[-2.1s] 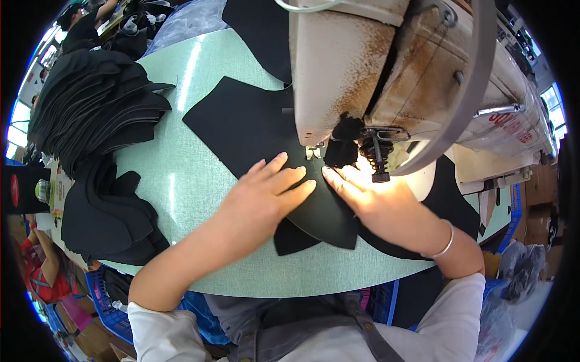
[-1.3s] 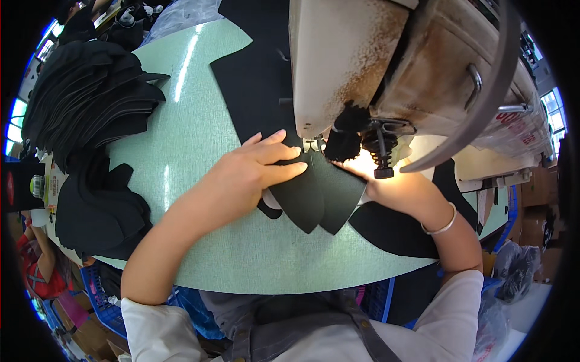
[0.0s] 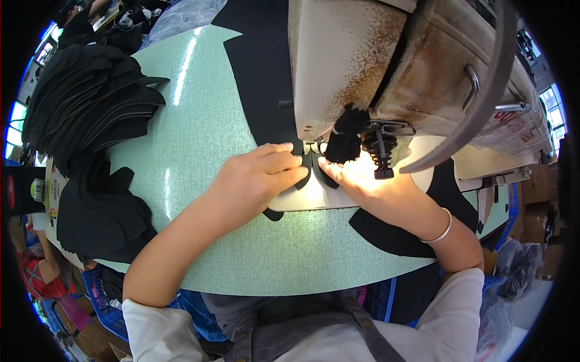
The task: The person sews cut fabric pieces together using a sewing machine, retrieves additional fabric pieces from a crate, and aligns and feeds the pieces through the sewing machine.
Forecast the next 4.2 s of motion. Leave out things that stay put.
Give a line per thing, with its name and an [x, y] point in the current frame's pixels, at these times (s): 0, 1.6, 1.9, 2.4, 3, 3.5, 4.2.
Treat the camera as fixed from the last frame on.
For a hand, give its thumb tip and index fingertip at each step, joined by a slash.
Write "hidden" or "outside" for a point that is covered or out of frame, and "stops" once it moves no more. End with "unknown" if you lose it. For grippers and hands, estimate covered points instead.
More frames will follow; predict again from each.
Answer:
pair of joined black fabric panels: [270, 91] [268, 66] stops
curved black fabric panel with grey backing: [100, 211] [100, 211] [100, 211] [103, 214] [247, 216] [274, 215] [283, 218]
curved black fabric panel: [433, 210] [433, 210] [423, 223] [372, 237] [347, 221] [349, 213] [346, 210]
left hand: [283, 183]/[300, 172] [281, 169]/[296, 150] [140, 245]/[101, 188] [100, 237]/[86, 200] [244, 255]/[268, 224] [276, 247]/[298, 202] [294, 239]/[306, 196]
right hand: [347, 181]/[340, 174] [346, 166]/[332, 153] [421, 237]/[430, 186] [388, 285]/[365, 243] [353, 228]/[336, 204] [340, 235]/[327, 200] [346, 230]/[335, 195]

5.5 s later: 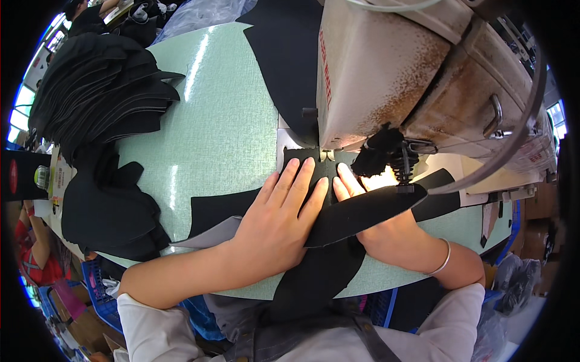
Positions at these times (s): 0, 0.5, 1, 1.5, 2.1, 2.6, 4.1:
curved black fabric panel with grey backing: [295, 206] [298, 189] [298, 178] [293, 168] [291, 154] [287, 141] [291, 115]
curved black fabric panel: [352, 204] [354, 191] [355, 183] [354, 183] [351, 178] [347, 177] [343, 168]
left hand: [303, 232]/[320, 184] [292, 226]/[319, 189] [283, 208]/[314, 183] [282, 225]/[321, 194] [290, 215]/[322, 190] [293, 202]/[325, 179] [298, 207]/[318, 191]
right hand: [356, 219]/[343, 188] [354, 207]/[339, 188] [364, 187]/[349, 168] [369, 216]/[341, 186] [365, 207]/[357, 189] [367, 191]/[365, 186] [363, 203]/[353, 191]

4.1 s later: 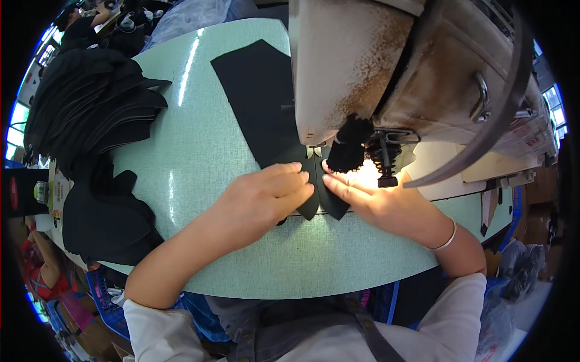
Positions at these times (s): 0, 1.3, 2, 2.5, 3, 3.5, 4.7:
curved black fabric panel with grey backing: [272, 113] [265, 87] [267, 74] hidden hidden hidden [260, 73]
curved black fabric panel: [330, 163] [322, 143] hidden hidden hidden hidden hidden
bundle of black and grey fabric panels: [418, 297] [418, 297] [418, 297] [418, 297] [423, 287] [421, 287] outside
left hand: [288, 205]/[308, 188] [282, 177]/[298, 164] [276, 173]/[295, 151] [109, 235]/[88, 199] [103, 230]/[84, 197] [100, 226]/[84, 194] [381, 330]/[465, 323]
right hand: [355, 197]/[343, 185] [354, 177]/[354, 173] [359, 177]/[353, 164] [435, 292]/[440, 288] [410, 294]/[445, 286] [405, 298]/[421, 295] [477, 315]/[483, 282]

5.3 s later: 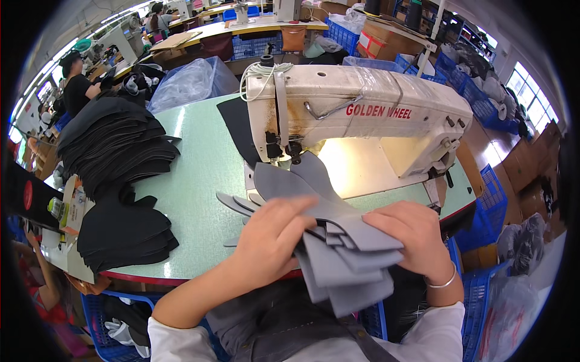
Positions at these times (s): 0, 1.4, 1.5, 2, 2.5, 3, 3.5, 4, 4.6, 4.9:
bundle of black and grey fabric panels: [326, 235] [307, 211] [307, 219] [298, 231] [287, 219] [310, 211] [303, 218] [307, 221] [304, 203] [309, 222]
left hand: [308, 248]/[309, 221] [267, 234]/[275, 200] [273, 237]/[271, 206] [277, 238]/[291, 219] [242, 246]/[252, 227] [255, 241]/[267, 230] [281, 243]/[276, 232] [277, 270]/[275, 266] [280, 224]/[267, 183] [299, 244]/[272, 178]
right hand: [384, 240]/[368, 217] [338, 221]/[340, 188] [344, 215]/[341, 193] [347, 222]/[334, 202] [335, 183]/[341, 182] [342, 178]/[358, 192] [353, 192]/[353, 200] [358, 188]/[353, 171] [346, 238]/[346, 185] [328, 239]/[326, 184]

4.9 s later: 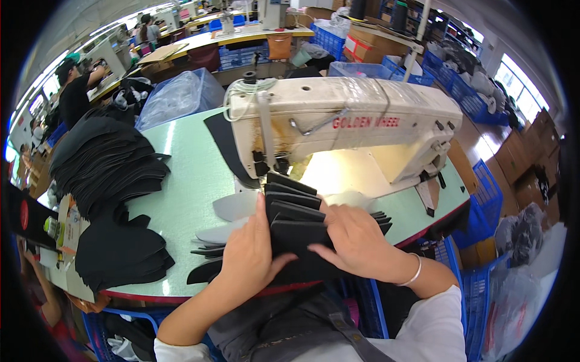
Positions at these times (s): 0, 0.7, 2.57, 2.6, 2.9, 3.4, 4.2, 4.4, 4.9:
bundle of black and grey fabric panels: [299, 237] [371, 225] [375, 214] [374, 213] [370, 213] [379, 202] stops
curved black fabric panel with grey backing: [119, 249] [119, 249] [119, 249] [116, 251] [116, 254] [117, 252] [153, 239] [228, 230] [244, 234]
curved black fabric panel: hidden [371, 220] [380, 209] [378, 208] [382, 211] [311, 228] [295, 227] stops
left hand: [291, 258]/[260, 195] [340, 262]/[357, 206] [159, 270]/[134, 237] [141, 269]/[113, 236] [130, 269]/[111, 243] [127, 266]/[110, 247] [132, 262]/[137, 212] [237, 248]/[244, 228] [254, 256]/[260, 219]
right hand: [320, 251]/[314, 198] [378, 201]/[386, 177] [400, 230]/[380, 202] [402, 229]/[383, 202] [402, 228]/[386, 204] [326, 222]/[303, 209] [304, 227]/[293, 216] [299, 224]/[290, 213] [305, 235]/[284, 212]

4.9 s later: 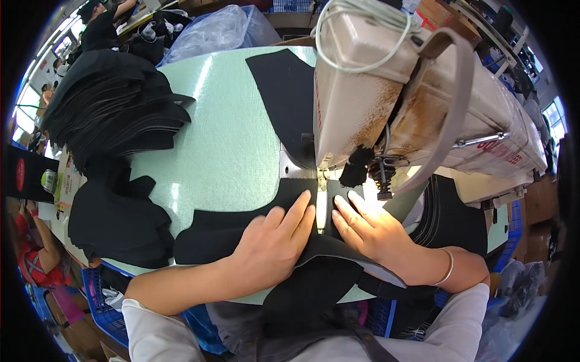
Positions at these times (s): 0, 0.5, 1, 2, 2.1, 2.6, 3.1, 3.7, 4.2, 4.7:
curved black fabric panel with grey backing: [283, 231] [288, 233] [287, 236] [292, 225] [294, 224] [295, 212] [292, 198] [289, 194] [291, 182] [286, 169]
curved black fabric panel: [349, 231] [349, 233] [348, 235] [350, 222] [352, 221] [351, 214] [352, 203] [349, 198] stops
left hand: [286, 253]/[306, 211] [301, 250]/[315, 212] [307, 249]/[316, 214] [307, 238]/[319, 203] [308, 239]/[320, 203] [288, 253]/[318, 218] [282, 236]/[323, 206] [287, 241]/[320, 210] [282, 217]/[318, 199] [282, 223]/[317, 202]
right hand: [355, 244]/[340, 211] [354, 249]/[338, 217] [352, 248]/[336, 215] [354, 235]/[333, 202] [354, 233]/[334, 201] [362, 224]/[346, 202] [361, 211]/[351, 199] [360, 233]/[338, 205] [370, 198]/[364, 191] [356, 208]/[348, 197]

